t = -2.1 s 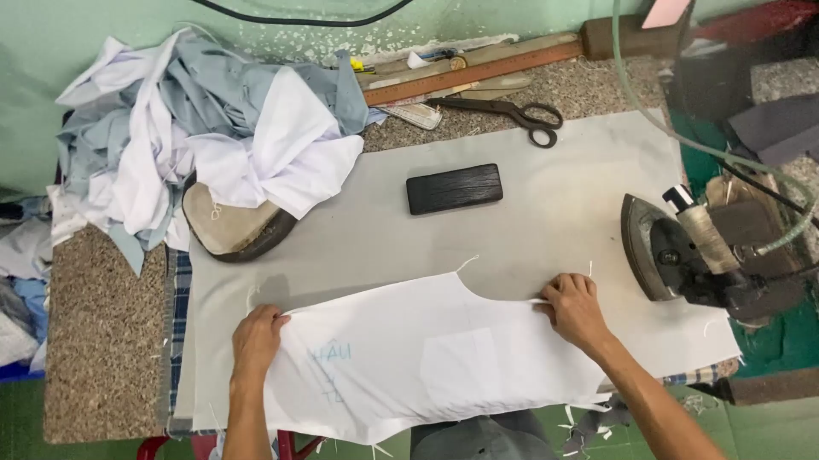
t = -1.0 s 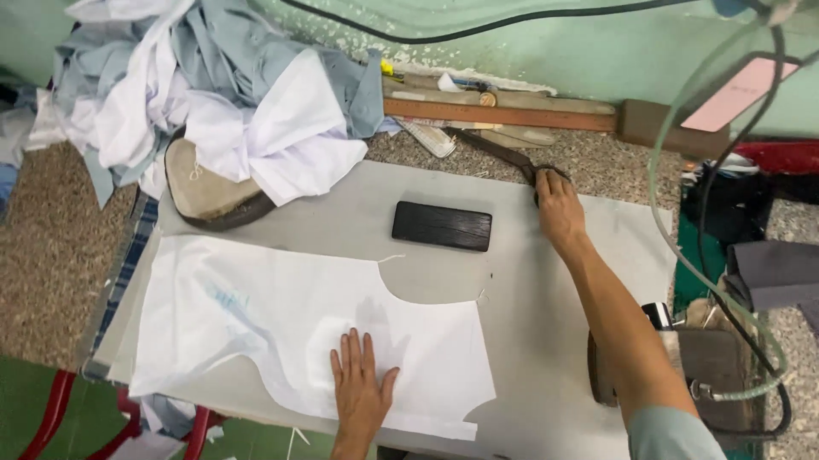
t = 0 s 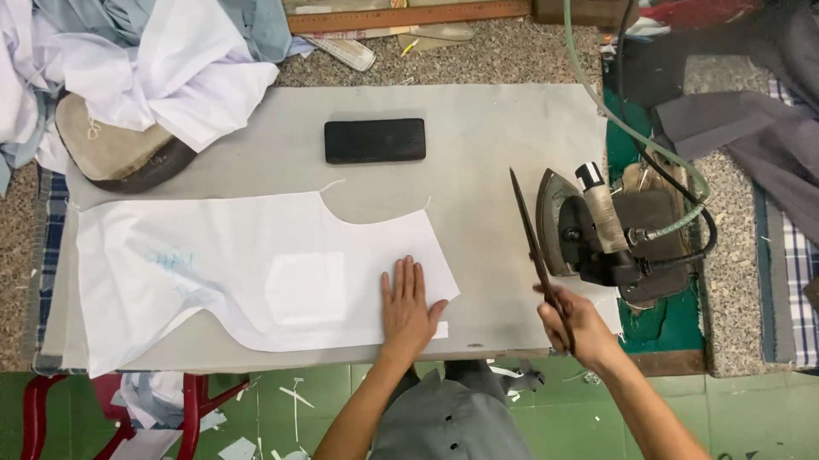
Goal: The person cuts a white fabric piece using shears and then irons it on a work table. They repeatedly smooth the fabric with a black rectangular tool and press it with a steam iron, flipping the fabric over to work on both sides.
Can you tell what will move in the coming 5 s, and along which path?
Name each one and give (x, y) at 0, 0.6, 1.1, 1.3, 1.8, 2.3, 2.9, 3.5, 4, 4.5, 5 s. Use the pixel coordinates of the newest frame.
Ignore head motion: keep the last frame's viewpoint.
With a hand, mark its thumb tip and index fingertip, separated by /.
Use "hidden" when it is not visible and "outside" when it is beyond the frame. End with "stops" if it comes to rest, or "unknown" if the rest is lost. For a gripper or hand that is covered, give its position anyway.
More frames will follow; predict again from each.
large dark shears: (540, 266) (499, 362) (480, 343) (477, 337) (476, 334) (465, 318) (464, 308) (460, 302) (452, 290) (440, 266) (380, 252)
left hand: (447, 299)/(419, 265) (446, 319)/(433, 293) (446, 302)/(447, 294) (446, 303)/(449, 294) (444, 304)/(447, 295) (448, 302)/(447, 295) (447, 303)/(446, 295) (447, 304)/(445, 295) (445, 306)/(445, 297) (446, 305)/(445, 296) (380, 308)/(375, 301)
right hand: (537, 305)/(532, 293) (523, 394)/(504, 400) (493, 382)/(483, 382) (487, 377)/(483, 380) (486, 374)/(481, 387) (474, 353)/(471, 352) (472, 349)/(467, 353) (470, 342)/(465, 348) (464, 331)/(457, 338) (450, 307)/(447, 312) (408, 286)/(414, 298)

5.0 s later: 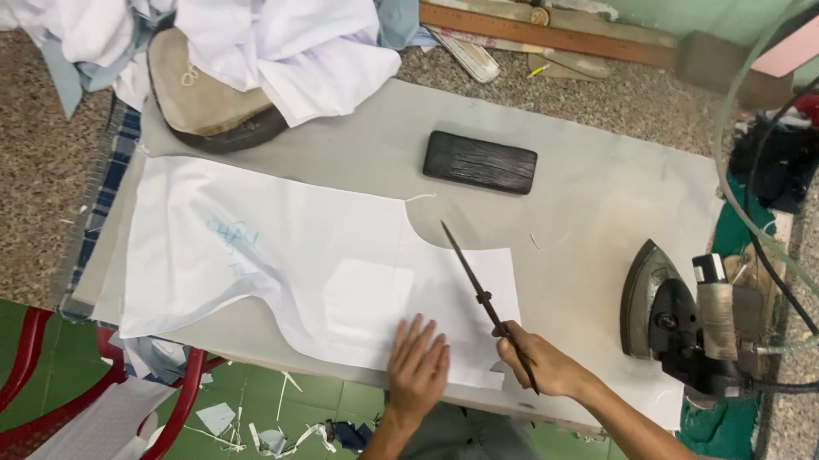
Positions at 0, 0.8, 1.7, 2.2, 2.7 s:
white fabric shirt panel: (317, 273) (325, 274) (315, 316) (310, 313) (341, 321)
large dark shears: (484, 298) (431, 273) (345, 283) (347, 253) (557, 243)
left hand: (450, 346)/(446, 337) (330, 315)/(317, 306) (296, 342)/(286, 335) (266, 337)/(262, 327) (331, 292)/(328, 276)
right hand: (497, 338)/(488, 345) (451, 297)/(467, 316) (397, 305)/(420, 318) (382, 285)/(410, 279) (519, 275)/(530, 285)

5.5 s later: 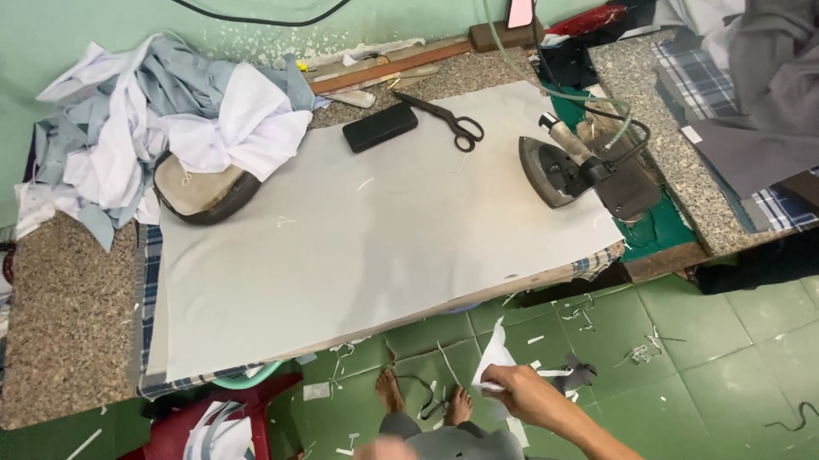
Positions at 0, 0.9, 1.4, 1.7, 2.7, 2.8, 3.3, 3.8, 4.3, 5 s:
white fabric shirt panel: (495, 358) (388, 255) (391, 255) (380, 279) (373, 266) (373, 264) (363, 266) stops
steam iron: (563, 164) (563, 164) (563, 164) (563, 164) (563, 164) (563, 164) (563, 164) (563, 168) (493, 191) (338, 234)
black rectangular block: (380, 126) (380, 126) (380, 126) (380, 126) (380, 126) (380, 126) (380, 126) (399, 155) (321, 248) (301, 297)
right hand: (494, 394)/(485, 390) (400, 165)/(402, 144) (436, 276)/(443, 250) (435, 308)/(428, 279) (421, 322)/(417, 295) (426, 308)/(420, 282) (564, 187)/(577, 150) (554, 152)/(563, 157) (487, 181)/(491, 163) (317, 241)/(336, 227)

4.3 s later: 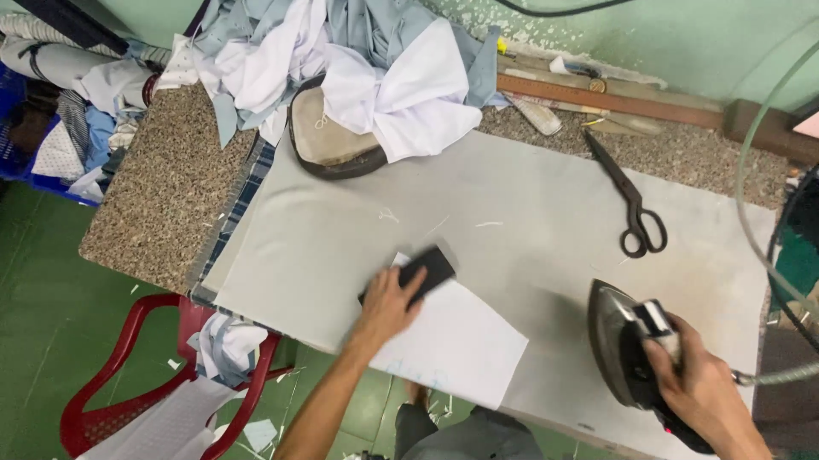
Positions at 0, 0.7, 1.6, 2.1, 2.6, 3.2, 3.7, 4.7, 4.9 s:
steam iron: (646, 360) (439, 276) (442, 270) (428, 255) (428, 247) (493, 259) (465, 300) (625, 391) (716, 413)
black rectangular block: (412, 279) (372, 326) (407, 338) (407, 336) (426, 332) (394, 268) (379, 256) (509, 312) (554, 303)
left hand: (421, 303)/(421, 272) (387, 348)/(382, 318) (431, 350)/(409, 328) (434, 352)/(409, 329) (443, 352)/(430, 326) (400, 278)/(396, 259) (389, 280)/(389, 251) (497, 331)/(528, 309) (546, 326)/(569, 304)
right hand: (649, 348)/(665, 319) (413, 270)/(439, 263) (411, 261)/(435, 256) (395, 249)/(422, 239) (395, 239)/(419, 230) (468, 246)/(490, 238) (434, 303)/(456, 295) (612, 371)/(637, 378) (717, 390)/(740, 406)

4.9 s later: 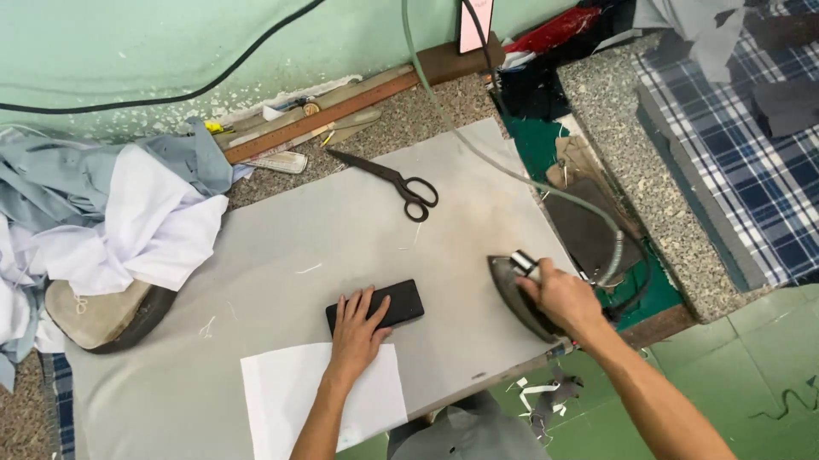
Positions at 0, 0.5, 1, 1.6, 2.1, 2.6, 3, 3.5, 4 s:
white fabric shirt panel: (314, 396) (314, 396) (314, 396) (327, 395) outside (400, 423) (389, 457) (381, 431) outside
steam iron: (537, 296) (596, 222) (593, 229) stops
black rectangular block: (376, 308) (402, 233) (386, 200) stops
left hand: (387, 327)/(389, 299) (414, 250)/(415, 222) (348, 319)/(343, 310) (276, 378)/(264, 383) (470, 459)/outside (243, 372)/(266, 363) (181, 313)/(189, 318) outside outside
right hand: (518, 284)/(541, 282) (596, 205)/(619, 195) (547, 282)/(566, 253) (433, 422)/(449, 396) outside outside (559, 445)/(561, 439) outside (484, 443)/(489, 431)

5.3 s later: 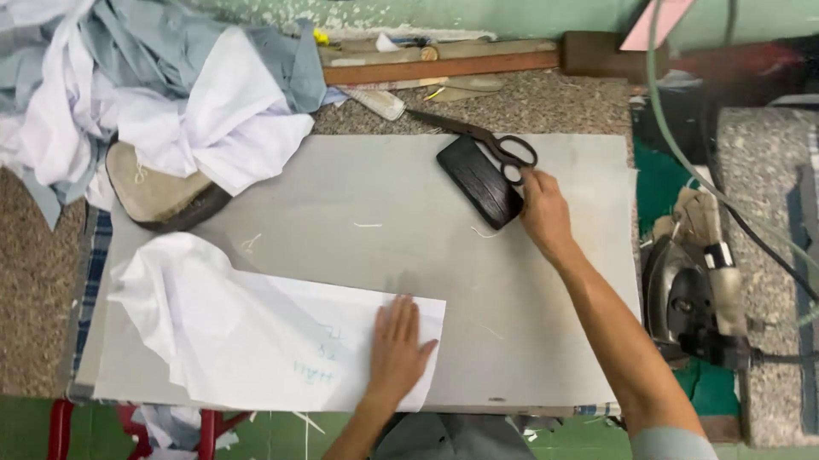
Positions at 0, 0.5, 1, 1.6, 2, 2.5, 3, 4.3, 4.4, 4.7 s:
white fabric shirt panel: (282, 335) (269, 335) (269, 335) (269, 335) (269, 335) (269, 335) (269, 335) (348, 355) (346, 352) (331, 358)
large dark shears: (484, 138) (481, 133) (552, 262) (440, 400) (436, 384) (505, 404) (433, 255) (386, 202) stops
left hand: (435, 339)/(412, 304) (473, 339)/(465, 307) (436, 361)/(423, 354) (429, 360)/(425, 361) (429, 362)/(425, 362) (429, 362)/(425, 363) (431, 371)/(424, 363) (241, 367)/(213, 341) (231, 363)/(210, 335) (227, 358)/(204, 331)
right hand: (530, 194)/(524, 170) (523, 169)/(504, 136) (531, 308)/(542, 289) (435, 441)/(422, 431) (423, 422)/(417, 420) (485, 423)/(473, 422) (449, 294)/(459, 266) (496, 393)/(510, 356) (485, 392)/(499, 356) (473, 379)/(489, 345)

